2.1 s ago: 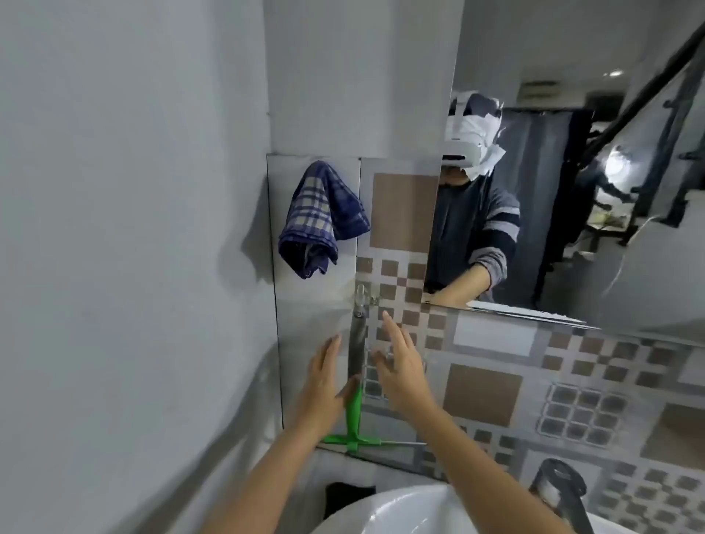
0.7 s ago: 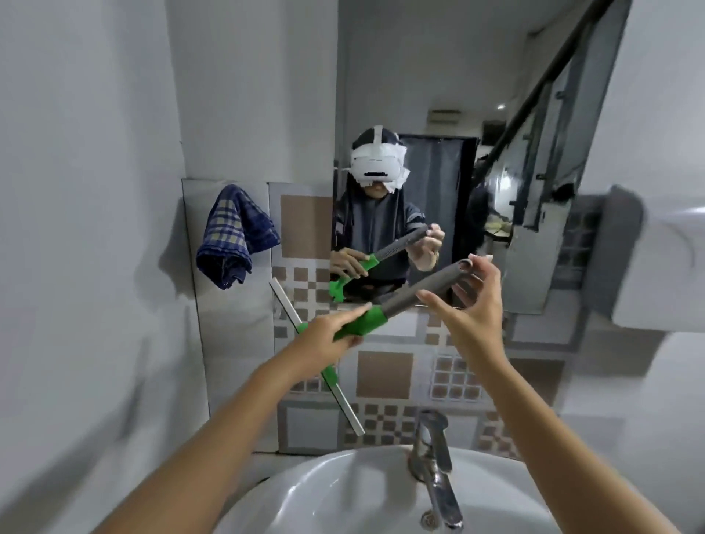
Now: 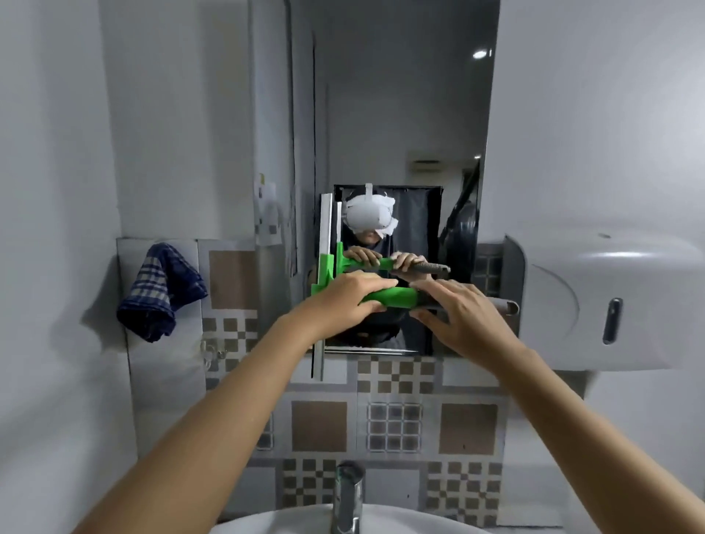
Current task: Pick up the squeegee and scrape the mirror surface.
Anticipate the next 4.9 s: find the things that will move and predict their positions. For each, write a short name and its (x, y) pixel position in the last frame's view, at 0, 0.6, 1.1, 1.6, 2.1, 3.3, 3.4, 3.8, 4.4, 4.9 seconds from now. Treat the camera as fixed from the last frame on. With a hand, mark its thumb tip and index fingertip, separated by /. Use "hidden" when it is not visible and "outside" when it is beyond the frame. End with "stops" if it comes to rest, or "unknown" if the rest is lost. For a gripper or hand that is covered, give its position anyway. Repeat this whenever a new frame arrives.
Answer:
green and gray squeegee: (394, 297) (354, 145) (310, 80) (301, 70) (322, 61) (421, 87) (423, 96) (403, 136) (302, 148) (311, 164)
left hand: (381, 299)/(396, 270) (319, 164)/(293, 126) (293, 213)/(273, 186) (291, 212)/(270, 185) (293, 211)/(273, 189) (293, 221)/(274, 188) (294, 220)/(271, 186) (295, 219)/(268, 184) (290, 236)/(270, 195) (297, 260)/(270, 225)
right hand: (412, 310)/(410, 283) (387, 158)/(383, 140) (340, 86)/(335, 70) (329, 71)/(322, 59) (350, 58)/(344, 51) (442, 104)/(446, 111) (440, 117)/(443, 124) (413, 157)/(414, 172) (302, 161)/(324, 168) (316, 187)/(336, 172)

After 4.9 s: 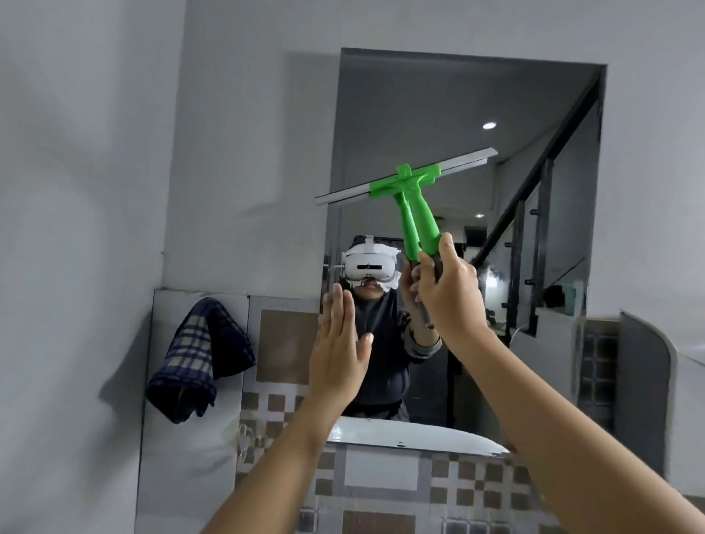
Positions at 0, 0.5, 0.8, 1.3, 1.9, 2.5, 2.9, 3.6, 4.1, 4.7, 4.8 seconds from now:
green and gray squeegee: (425, 224) (470, 227) (547, 233) (588, 273) (575, 300) (536, 344) (479, 341) (405, 327) (428, 320) (503, 330) (516, 328)
left hand: (370, 332)/(344, 289) (371, 348)/(343, 303) (390, 345)/(364, 297) (388, 348)/(350, 302) (372, 347)/(343, 301) (366, 359)/(343, 310) (358, 371)/(342, 322) (363, 407)/(336, 360) (365, 410)/(331, 371) (366, 341)/(346, 307) (376, 309)/(358, 272)
right hand: (420, 250)/(435, 233) (492, 247)/(491, 222) (576, 254)/(572, 223) (612, 301)/(613, 275) (587, 335)/(593, 305) (525, 373)/(525, 378) (461, 360)/(453, 370) (408, 362)/(424, 336) (451, 357)/(458, 325) (531, 348)/(520, 306) (548, 347)/(536, 302)

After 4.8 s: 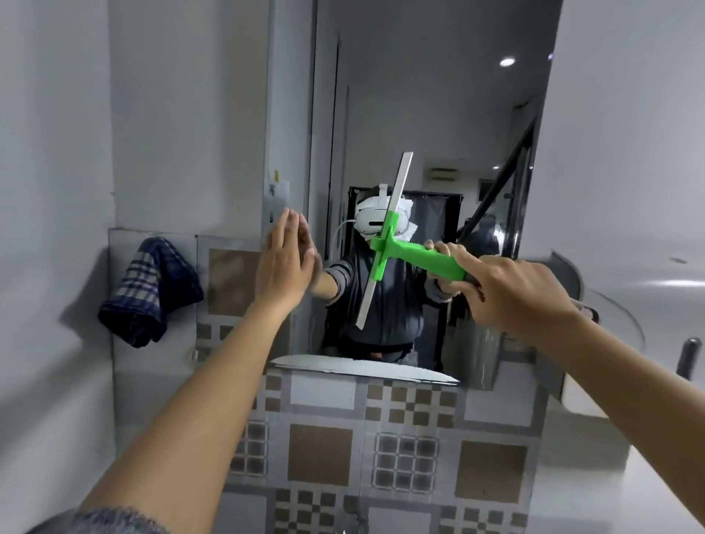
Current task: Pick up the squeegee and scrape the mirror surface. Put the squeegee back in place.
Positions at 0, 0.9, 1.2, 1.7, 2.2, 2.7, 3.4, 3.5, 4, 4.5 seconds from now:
green and gray squeegee: (430, 260) (461, 328) (426, 353) (346, 371) (308, 382) (420, 388) (417, 431) (400, 431) (375, 462) (403, 455)
left hand: (311, 244)/(294, 208) (313, 239)/(302, 194) (307, 247)/(299, 203) (301, 251)/(298, 206) (300, 264)/(295, 220) (298, 282)/(284, 239) (300, 288)/(287, 245) (299, 290)/(287, 247) (299, 307)/(289, 267) (389, 406)/(402, 378)
right hand: (456, 278)/(451, 235) (468, 362)/(487, 336) (421, 383)/(418, 388) (339, 399)/(337, 404) (311, 412)/(340, 384) (441, 431)/(450, 397) (403, 456)/(397, 466) (386, 459)/(382, 468) (378, 498)/(388, 485) (409, 482)/(418, 443)

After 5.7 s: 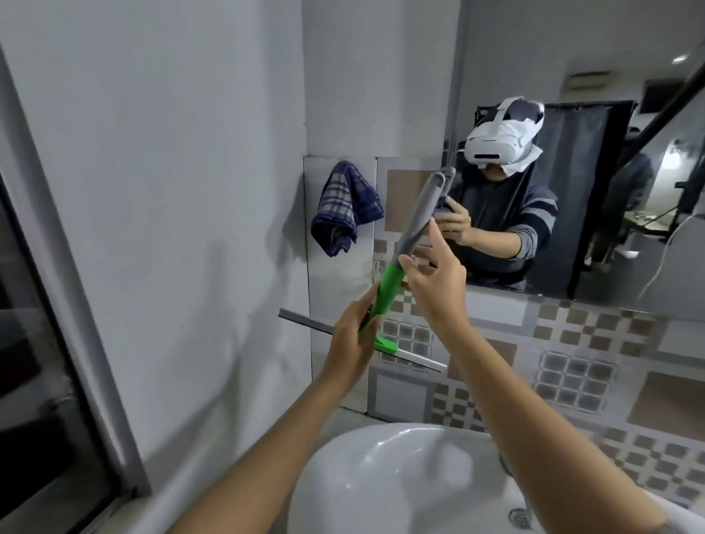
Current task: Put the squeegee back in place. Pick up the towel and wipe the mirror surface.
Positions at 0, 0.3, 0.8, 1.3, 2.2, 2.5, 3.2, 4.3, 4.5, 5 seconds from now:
green and gray squeegee: (388, 288) (363, 327) (357, 369) (365, 369) (373, 378) stops
blue plaid towel: (344, 207) (344, 207) (344, 207) (344, 207) (344, 207) (343, 209) (364, 186) (549, 254) (563, 287) (577, 289)
left hand: (386, 310)/(384, 278) (360, 347)/(356, 315) (352, 376)/(347, 347) (360, 375)/(355, 347) (322, 195)/(317, 179) (338, 201)/(336, 172) (382, 176)/(355, 107) (569, 221)/(573, 183) (564, 246)/(575, 211) (543, 249)/(529, 227)
right hand: (401, 258)/(434, 217) (366, 302)/(390, 266) (357, 342)/(372, 308) (364, 343)/(379, 314) (370, 213)/(375, 198) (355, 197)/(361, 185) (386, 109)/(371, 105) (599, 269)/(602, 231) (614, 269)/(617, 241) (621, 259)/(629, 235)

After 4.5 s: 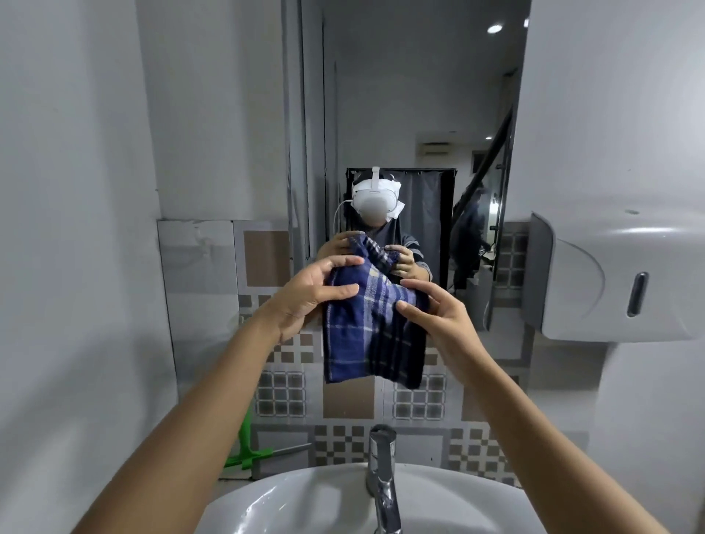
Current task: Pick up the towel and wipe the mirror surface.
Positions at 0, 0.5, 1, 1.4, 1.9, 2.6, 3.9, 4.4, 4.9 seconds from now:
blue plaid towel: (372, 322) (387, 321) (391, 173) (390, 97) (378, 95) (357, 98) (471, 52) (351, 83) (404, 117)
left hand: (360, 292)/(367, 264) (358, 293)/(348, 276) (366, 172)/(356, 128) (367, 87)/(357, 43) (364, 88)/(358, 44) (338, 97)/(326, 57) (321, 154)/(305, 120) (324, 194)/(307, 156) (324, 207)/(307, 168)
right hand: (397, 304)/(398, 283) (406, 295)/(409, 278) (411, 144)/(413, 126) (409, 66)/(421, 49) (397, 87)/(404, 55) (360, 92)/(387, 61) (458, 34)/(508, 13) (333, 77)/(364, 35) (388, 126)/(401, 74)

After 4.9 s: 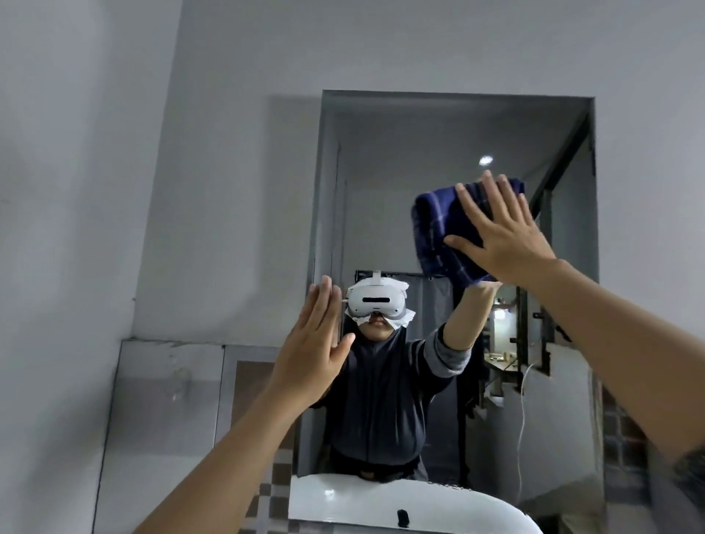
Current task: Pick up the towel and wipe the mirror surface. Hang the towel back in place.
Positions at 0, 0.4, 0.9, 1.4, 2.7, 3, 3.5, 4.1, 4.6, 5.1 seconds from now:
blue plaid towel: (463, 229) (534, 281) (366, 314) (473, 359) (521, 491) (418, 492) (330, 488) (281, 533) outside outside
left hand: (354, 334)/(336, 283) (347, 299)/(326, 255) (343, 245)/(330, 198) (349, 251)/(333, 211) (358, 321)/(344, 284) (346, 399)/(348, 373) (307, 454)/(310, 434) (288, 458)/(297, 449) (198, 533)/(220, 525) (128, 501)/(141, 479)
right hand: (444, 238)/(458, 183) (515, 271)/(572, 255) (336, 314)/(374, 273) (459, 369)/(470, 315) (505, 483)/(568, 480) (405, 485)/(462, 478) (302, 473)/(351, 453) (313, 516)/(340, 465) outside (203, 459)/(199, 451)

